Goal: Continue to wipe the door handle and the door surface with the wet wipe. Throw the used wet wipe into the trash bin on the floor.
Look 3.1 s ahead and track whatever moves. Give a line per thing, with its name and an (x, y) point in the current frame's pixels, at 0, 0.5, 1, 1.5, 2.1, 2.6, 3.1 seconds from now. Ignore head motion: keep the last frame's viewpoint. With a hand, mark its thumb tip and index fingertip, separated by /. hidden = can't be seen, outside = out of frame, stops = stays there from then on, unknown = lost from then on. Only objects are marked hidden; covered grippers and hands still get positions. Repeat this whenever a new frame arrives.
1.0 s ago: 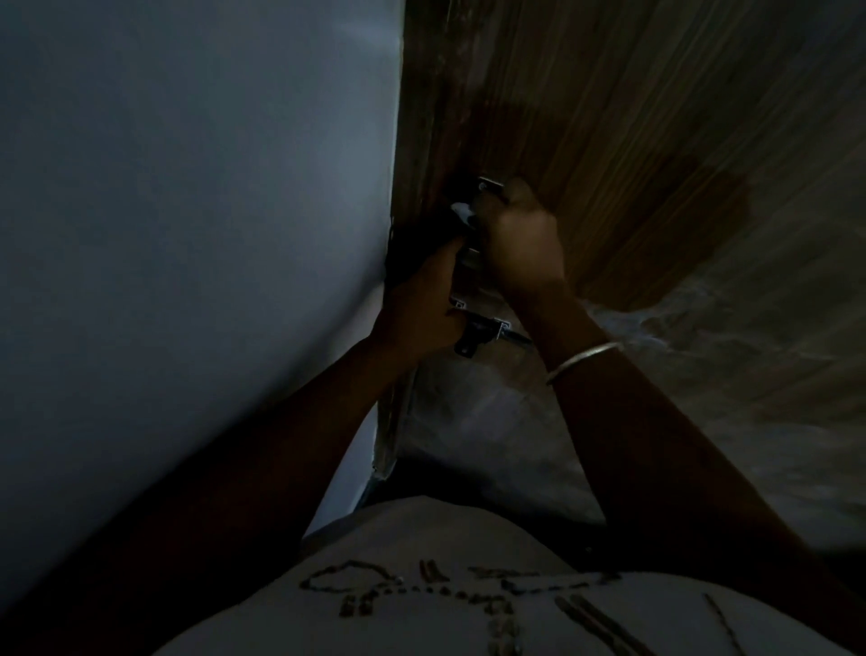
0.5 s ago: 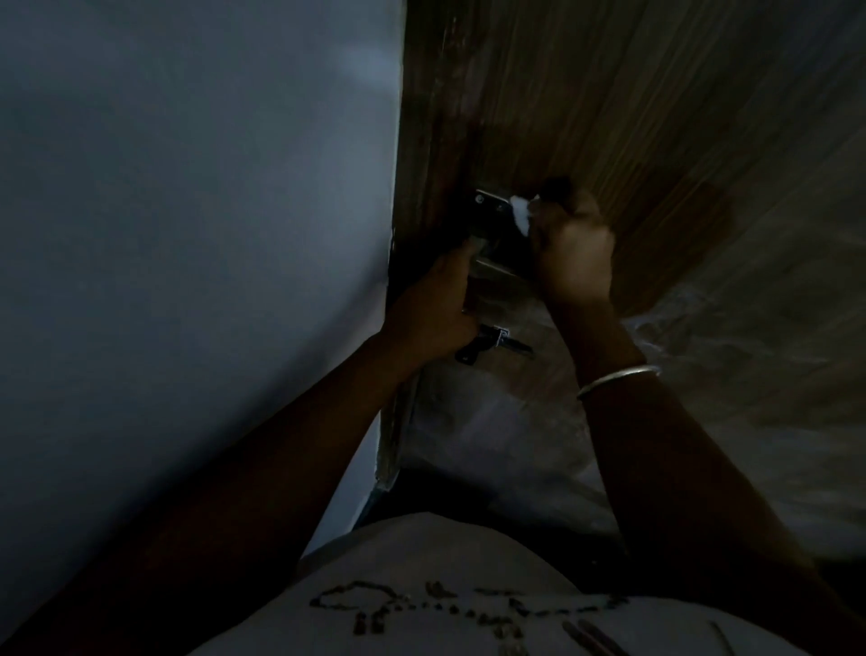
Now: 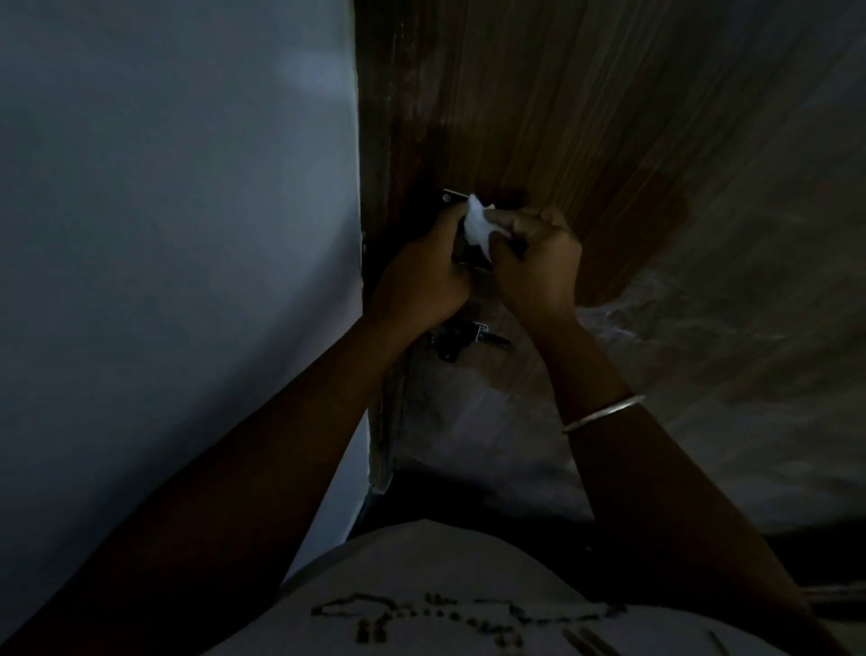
white wet wipe: (478, 226) (551, 244) (656, 282) (717, 453) (723, 618) (769, 611) (721, 595)
left hand: (479, 260)/(470, 199) (556, 239)/(541, 217) (646, 271)/(667, 255) (709, 451)/(723, 420) (709, 602)/(721, 602) (762, 622)/(759, 621) (722, 608)/(717, 584)
right hand: (501, 234)/(494, 210) (579, 238)/(566, 225) (665, 285)/(666, 270) (732, 469)/(744, 455) (727, 630)/(739, 617) (766, 627)/(764, 611) (738, 642)/(750, 624)

